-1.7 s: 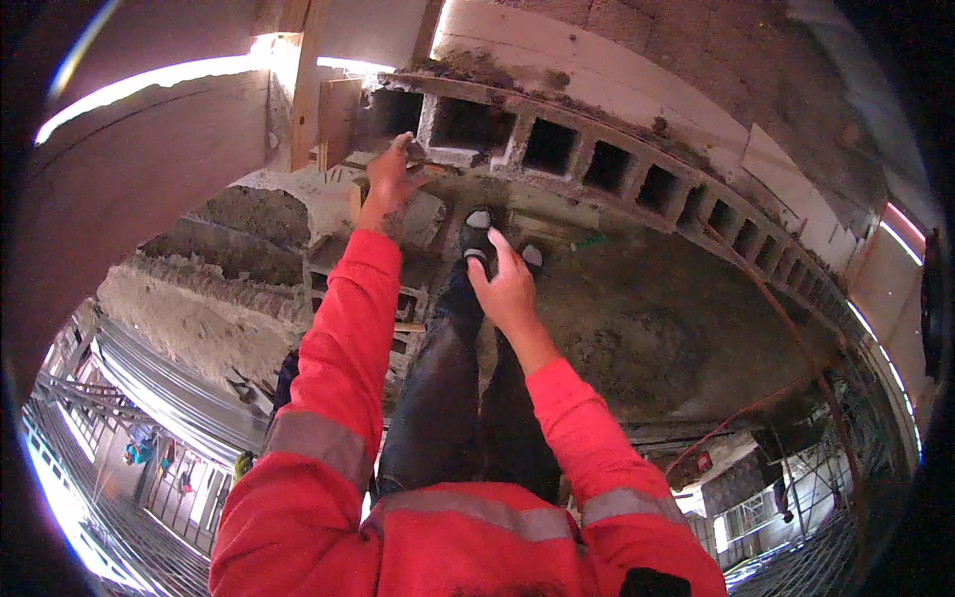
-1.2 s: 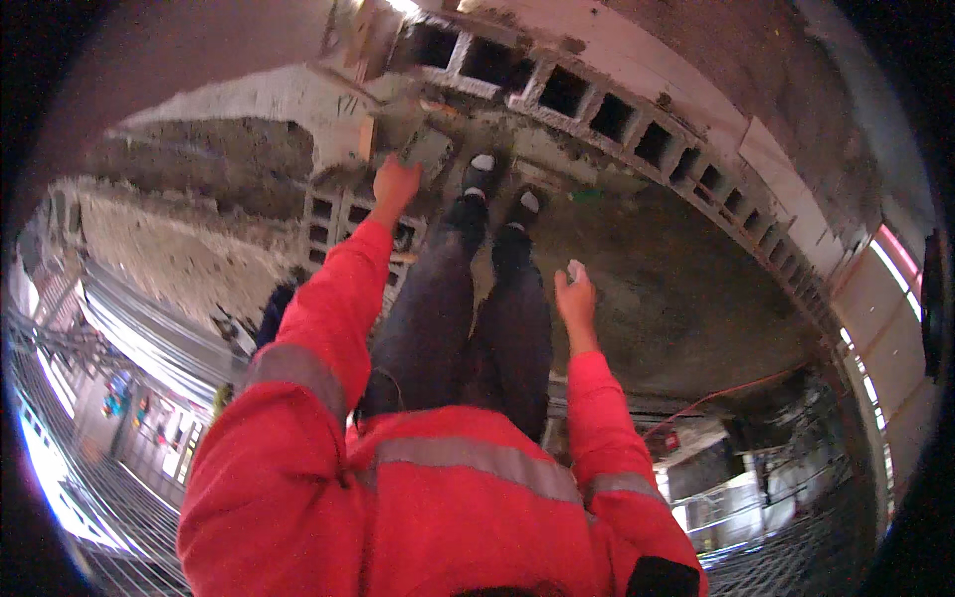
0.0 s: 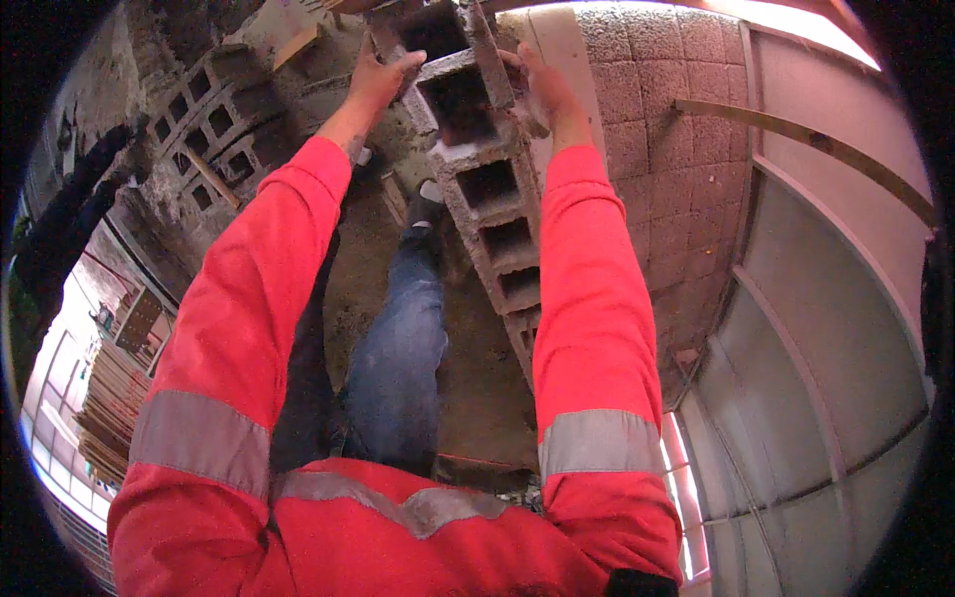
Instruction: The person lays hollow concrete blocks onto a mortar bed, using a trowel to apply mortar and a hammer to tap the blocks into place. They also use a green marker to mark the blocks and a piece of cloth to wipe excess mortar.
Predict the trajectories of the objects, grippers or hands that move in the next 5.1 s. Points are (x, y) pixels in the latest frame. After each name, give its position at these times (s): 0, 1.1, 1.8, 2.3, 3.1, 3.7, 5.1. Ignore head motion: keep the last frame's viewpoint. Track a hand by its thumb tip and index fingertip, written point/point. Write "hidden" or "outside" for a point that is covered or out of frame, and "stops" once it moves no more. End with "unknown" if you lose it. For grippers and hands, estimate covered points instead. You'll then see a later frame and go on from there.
left hand: (424, 59)/(402, 36) (406, 86)/(384, 75) (469, 162)/(465, 134) (464, 149)/(463, 126) (468, 151)/(465, 125) (480, 130)/(472, 90) (429, 74)/(421, 51)
right hand: (524, 48)/(496, 56) (520, 214)/(506, 210) (517, 276)/(524, 287) stops

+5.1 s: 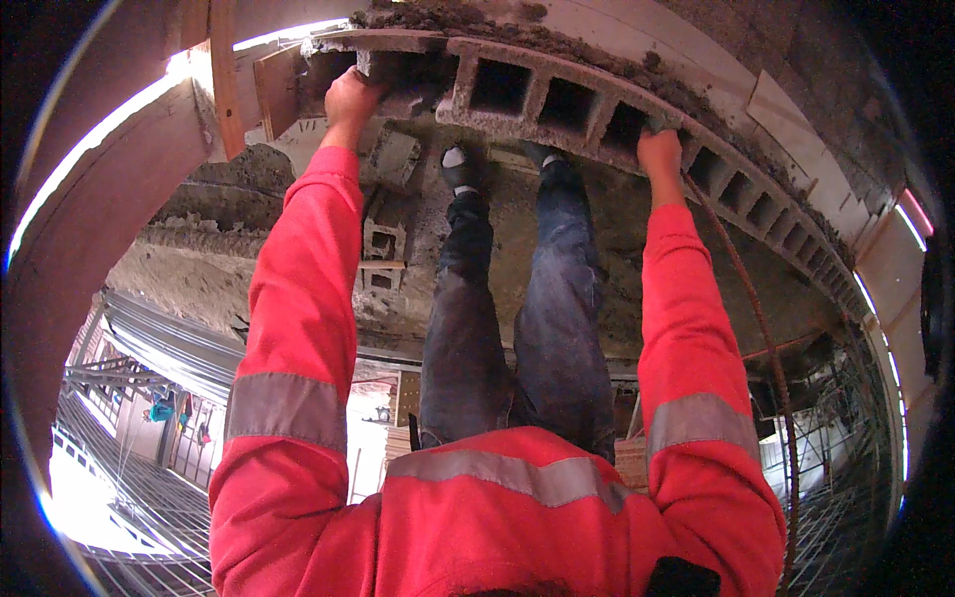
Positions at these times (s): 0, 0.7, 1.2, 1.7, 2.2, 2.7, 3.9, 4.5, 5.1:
three-hole concrete block: (566, 106) (567, 99) (758, 282) stops
short two-hole concrete block: (370, 75) (369, 75) (358, 104) (358, 104) (358, 104) (358, 104) hidden hidden hidden
left hand: (387, 78)/(368, 74) (387, 85)/(360, 77) (364, 186)/(338, 161) (355, 302)/(340, 284) (363, 304)/(370, 284) (433, 319)/(440, 292) (760, 376)/(754, 352) (807, 393)/(808, 374) (822, 401)/(826, 393)
right hand: (643, 127)/(659, 134) (644, 138)/(669, 140) (573, 300)/(588, 294) (539, 358)/(539, 347) (487, 401)/(490, 391) (477, 396)/(486, 388) (605, 441)/(603, 431) (719, 429)/(718, 417) (745, 430)/(742, 423)

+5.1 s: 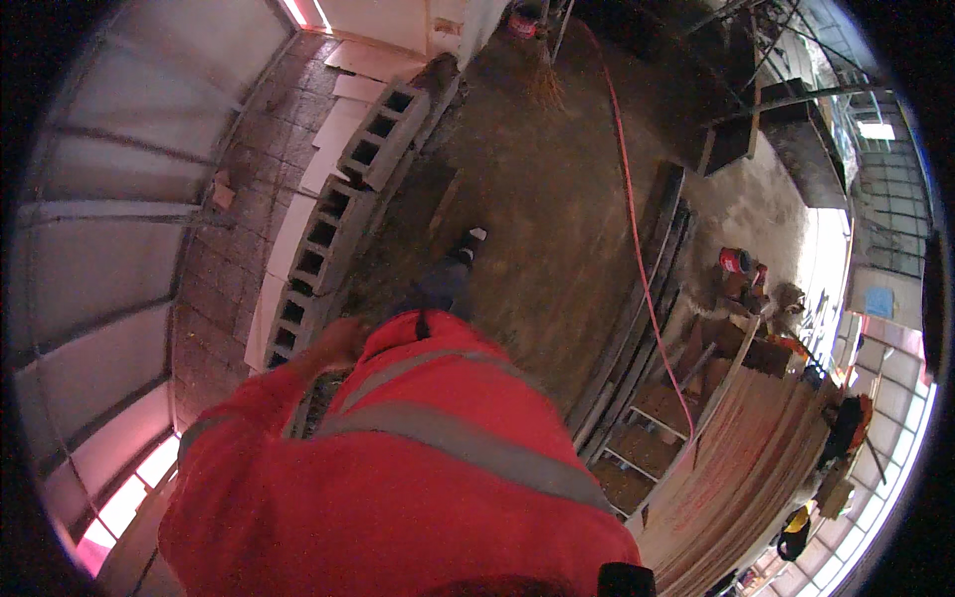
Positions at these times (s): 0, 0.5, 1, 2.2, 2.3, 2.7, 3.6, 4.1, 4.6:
left hand: (366, 358)/(367, 336) (471, 223)/(475, 207) (597, 274)/(580, 273) (674, 377)/(664, 377) (680, 366)/(671, 367) (675, 329)/(669, 331) (704, 267)/(698, 267) (700, 303)/(692, 307) (654, 339)/(649, 336)
right hand: (529, 434)/(534, 421) (627, 349)/(626, 342) (706, 208)/(690, 213) (678, 166)/(679, 163) (670, 159)/(670, 155) (632, 134)/(634, 129) (670, 361)/(628, 387) (602, 96)/(605, 96) (650, 143)/(650, 141)

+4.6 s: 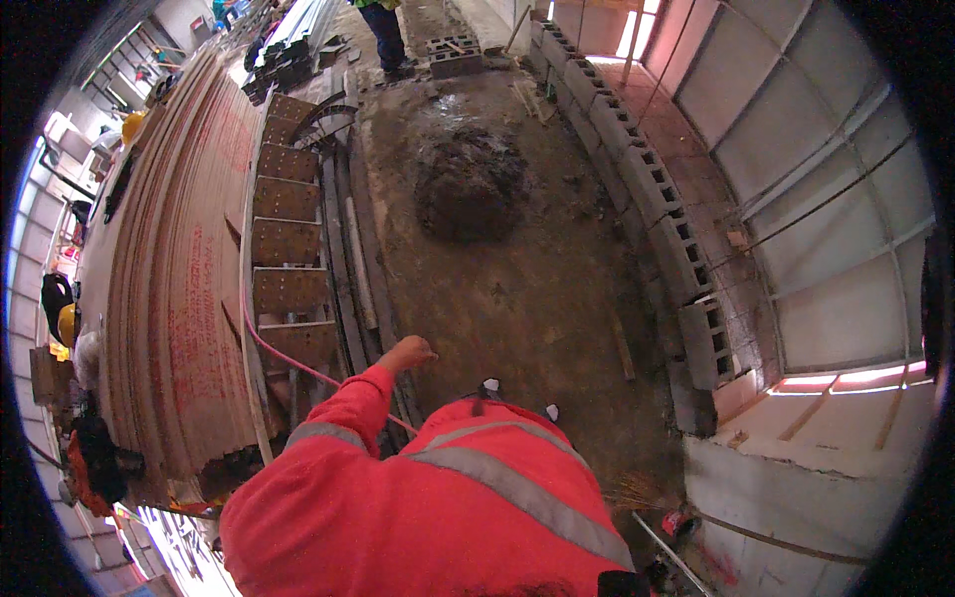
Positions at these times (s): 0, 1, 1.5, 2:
left hand: (418, 362)/(424, 360) (382, 357)/(380, 352) (369, 325)/(361, 317) (388, 364)/(385, 358)
right hand: (596, 491)/(594, 494) (586, 426)/(587, 428) (614, 275)/(619, 277) (521, 179)/(525, 175)

